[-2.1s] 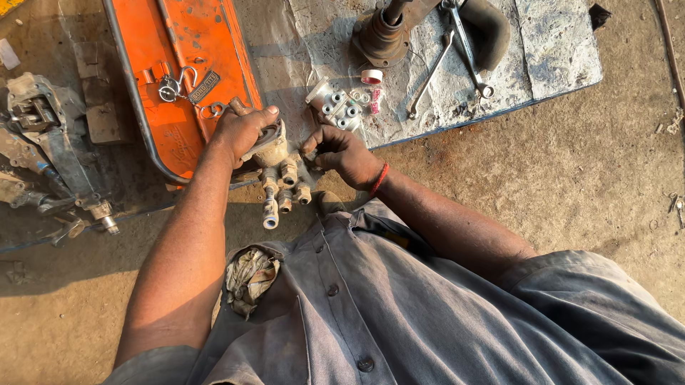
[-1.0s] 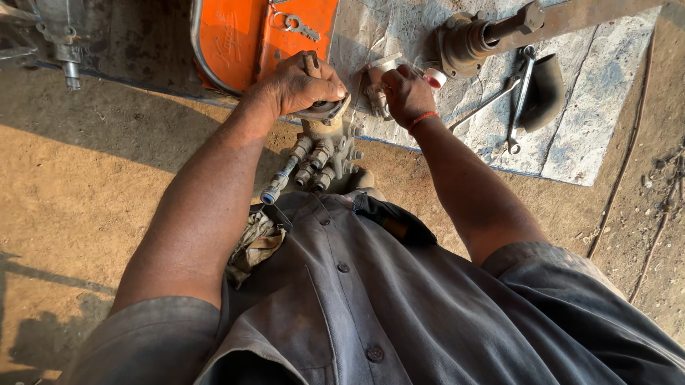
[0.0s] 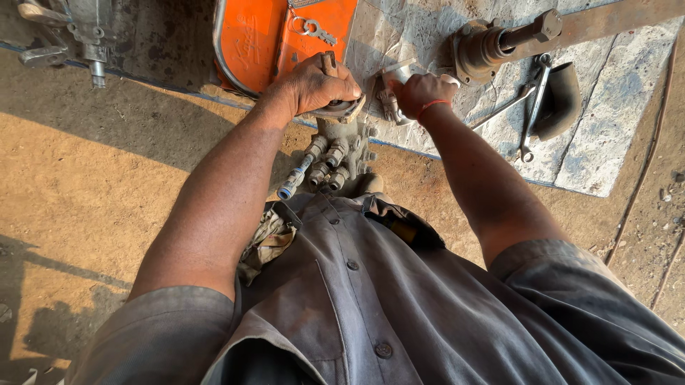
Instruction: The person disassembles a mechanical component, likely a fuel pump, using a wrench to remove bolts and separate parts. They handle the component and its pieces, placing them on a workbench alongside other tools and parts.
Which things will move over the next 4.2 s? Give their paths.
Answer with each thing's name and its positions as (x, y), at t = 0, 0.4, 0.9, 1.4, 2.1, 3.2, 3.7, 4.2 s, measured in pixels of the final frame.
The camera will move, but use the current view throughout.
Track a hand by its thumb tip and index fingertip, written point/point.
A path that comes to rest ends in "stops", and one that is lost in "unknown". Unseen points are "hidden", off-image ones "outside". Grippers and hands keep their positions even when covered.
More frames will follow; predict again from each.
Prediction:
dirty valve assembly with pipe fittings: (338, 130) (336, 130) (336, 130) (337, 129) (326, 129) (387, 112) (399, 125) (391, 96)
offset ring wrench: (499, 110) (499, 110) (499, 110) (499, 110) (499, 114) (435, 198) (425, 183) (451, 176)
left hand: (364, 94)/(364, 88) (359, 94)/(360, 92) (357, 94)/(357, 92) (359, 95)/(359, 93) (336, 91)/(343, 94) (389, 80)/(389, 63) (404, 90)/(417, 73) (390, 56)/(397, 32)
right hand: (390, 83)/(415, 107) (385, 91)/(411, 109) (395, 90)/(403, 78) (391, 91)/(403, 88) (464, 129)/(478, 114) (414, 147)/(413, 143) (407, 131)/(406, 124) (429, 130)/(423, 137)

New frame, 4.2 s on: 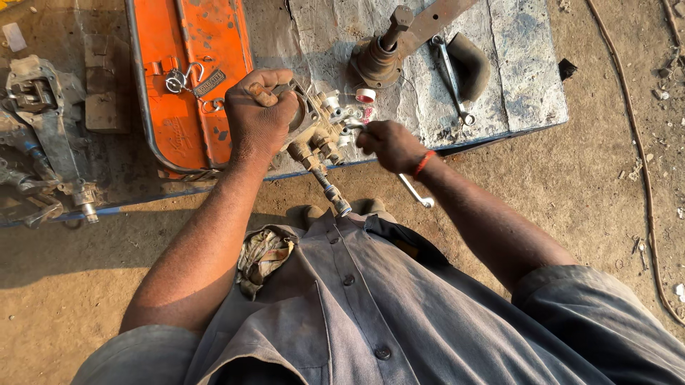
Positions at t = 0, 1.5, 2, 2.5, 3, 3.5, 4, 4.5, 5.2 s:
dirty valve assembly with pipe fittings: (306, 124) (288, 121) (291, 125) (303, 124) (322, 111) (315, 97) (334, 91) (324, 111) (274, 126)
offset ring wrench: (392, 164) (364, 136) (361, 149) (360, 151) (375, 133) (363, 114) (375, 109) (346, 35) (391, 140)
left hand: (288, 96)/(286, 77) (268, 83)/(260, 81) (285, 92)/(266, 113) (291, 101)/(273, 118) (311, 78)/(302, 88) (303, 57)/(292, 60) (311, 39)/(294, 57) (308, 77)/(291, 89) (243, 97)/(236, 104)
right hand: (364, 137)/(364, 145) (388, 181)/(368, 134) (384, 183)/(363, 139) (389, 178)/(368, 144) (424, 75)/outside (403, 97)/outside (358, 133)/(373, 90) (362, 14)/(339, 27) (378, 124)/(374, 128)

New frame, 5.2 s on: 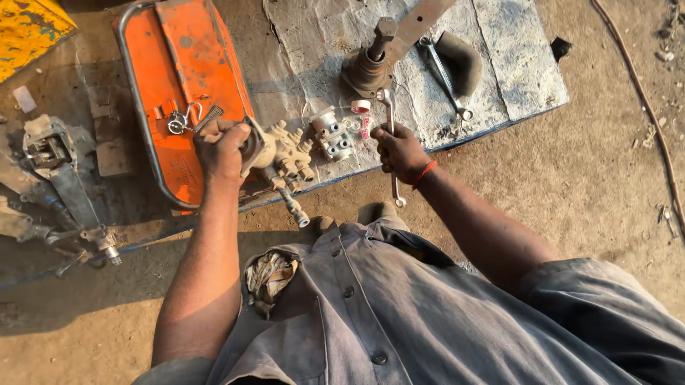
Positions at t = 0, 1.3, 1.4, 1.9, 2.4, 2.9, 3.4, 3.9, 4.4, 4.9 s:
dirty valve assembly with pipe fittings: (275, 150) (284, 161) (285, 161) (285, 160) (285, 158) (288, 157) stops
offset ring wrench: (392, 148) (409, 102) stops
small threaded fitting: hidden (314, 157) (315, 159) (317, 157) (338, 140) (341, 149) hidden hidden hidden hidden
left hand: (242, 127)/(237, 134) (262, 140)/(258, 145) (261, 141)/(259, 144) (263, 138)/(257, 145) (266, 137)/(260, 143) (269, 137)/(263, 145) (271, 137)/(267, 143) (271, 137)/(266, 144) (272, 136)/(266, 144) (273, 132)/(268, 139)
right hand: (377, 133)/(373, 137) (317, 154)/(319, 158) (316, 159)/(323, 169) (317, 153)/(323, 164) (336, 141)/(331, 134) (337, 146)/(337, 144) (331, 151)/(332, 143) (329, 150)/(331, 144) (332, 151)/(333, 137) (335, 151)/(343, 147)

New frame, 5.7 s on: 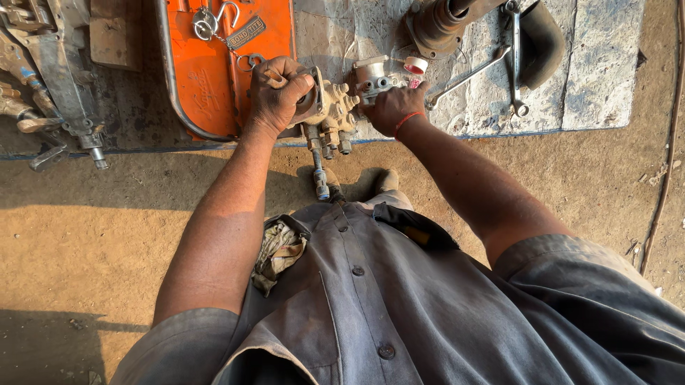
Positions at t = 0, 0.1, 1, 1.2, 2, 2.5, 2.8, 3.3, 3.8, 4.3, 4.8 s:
dirty valve assembly with pipe fittings: (325, 105) (326, 105) (324, 108) (328, 108) (337, 102) (418, 107) (447, 128) (459, 114) (453, 107) (448, 112) (440, 103)
offset ring wrench: (469, 77) (469, 77) (469, 79) (453, 95) (389, 144) (471, 147) (505, 173) (547, 154) (515, 119) (486, 132) (478, 117)
left hand: (313, 74)/(303, 82) (312, 73)/(303, 82) (306, 85)/(293, 94) (311, 81)/(303, 87) (332, 65)/(312, 79) (410, 62)/(389, 77) (451, 91)/(430, 98) (460, 82)/(437, 92) (458, 67)/(433, 84) (451, 72)/(432, 84) (441, 62)/(429, 71)
right hand: (362, 108)/(377, 106) (365, 106)/(376, 92) (437, 96)/(435, 93) (422, 86)/(421, 84) (383, 136)/(375, 99) (461, 150)/(459, 103) (494, 172)/(493, 127) (542, 146)/(526, 135) (508, 138)/(499, 118) (481, 140)/(466, 114) (478, 132)/(464, 106)

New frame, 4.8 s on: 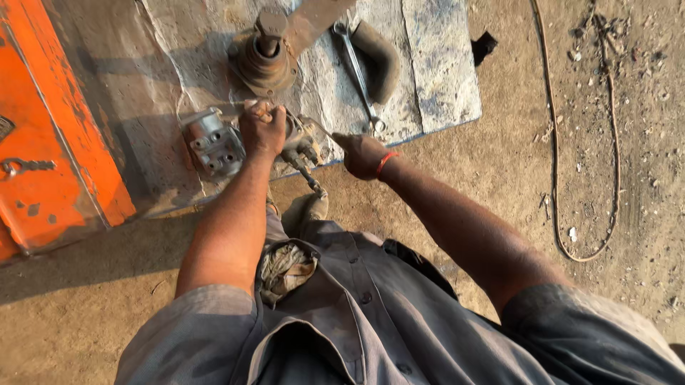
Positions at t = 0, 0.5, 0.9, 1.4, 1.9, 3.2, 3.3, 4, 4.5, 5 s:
dirty valve assembly with pipe fittings: (296, 137) (295, 145) (288, 143) (309, 149) (301, 162) (147, 255) (140, 256) (134, 247) (129, 245) (132, 242)
offset ring wrench: (337, 142) (337, 149) (341, 155) (348, 111) (352, 144) (221, 200) (211, 210) (215, 205) (189, 216) (200, 207)
small threaded fitting: hidden hidden hidden hidden (319, 138) (174, 205) (157, 214) (166, 199) (143, 210) (154, 205)
left hand: (282, 97)/(275, 108) (287, 97)/(275, 101) (277, 104)/(269, 113) (302, 107)/(296, 119) (275, 129)/(275, 134) (101, 228)/(87, 249) (98, 231)/(73, 257) (93, 221)/(75, 240) (84, 218)/(75, 237) (91, 215)/(75, 236)
right hand: (349, 152)/(331, 128) (341, 156)/(352, 147) (343, 173)/(349, 170) (370, 101)/(395, 101) (335, 148)/(352, 152) (163, 198)/(185, 200) (163, 216)/(162, 203) (164, 181)/(178, 192) (147, 216)/(140, 194) (162, 207)/(154, 199)

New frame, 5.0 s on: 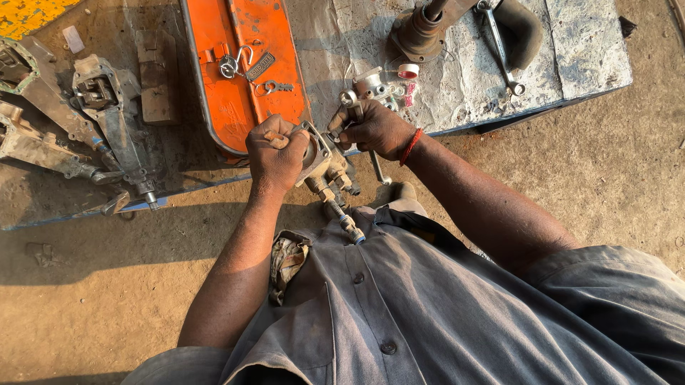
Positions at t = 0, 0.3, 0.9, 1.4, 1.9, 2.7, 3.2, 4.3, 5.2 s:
dirty valve assembly with pipe fittings: (322, 158) (323, 158) (323, 157) (307, 164) (283, 187) stops
offset ring wrench: (367, 142) (375, 144) (376, 145) (396, 134) (417, 97) (419, 96) (429, 93) (431, 87) (440, 83)
small threaded fitting: (334, 137) (338, 133) (341, 129) (371, 106) (397, 87) (383, 90) hidden hidden hidden
left hand: (302, 132)/(289, 147) (304, 130)/(292, 146) (302, 130)/(288, 146) (284, 139)/(275, 152) (252, 171)/(248, 179) (248, 173)/(243, 186) stops
right hand: (340, 138)/(334, 133) (342, 114)/(347, 123) (349, 130)/(343, 128) (373, 104)/(369, 102) (391, 83)/(390, 81) (384, 85)/(388, 83) (380, 84)/(400, 87) (382, 86)/(405, 93) (385, 83)/(395, 84)

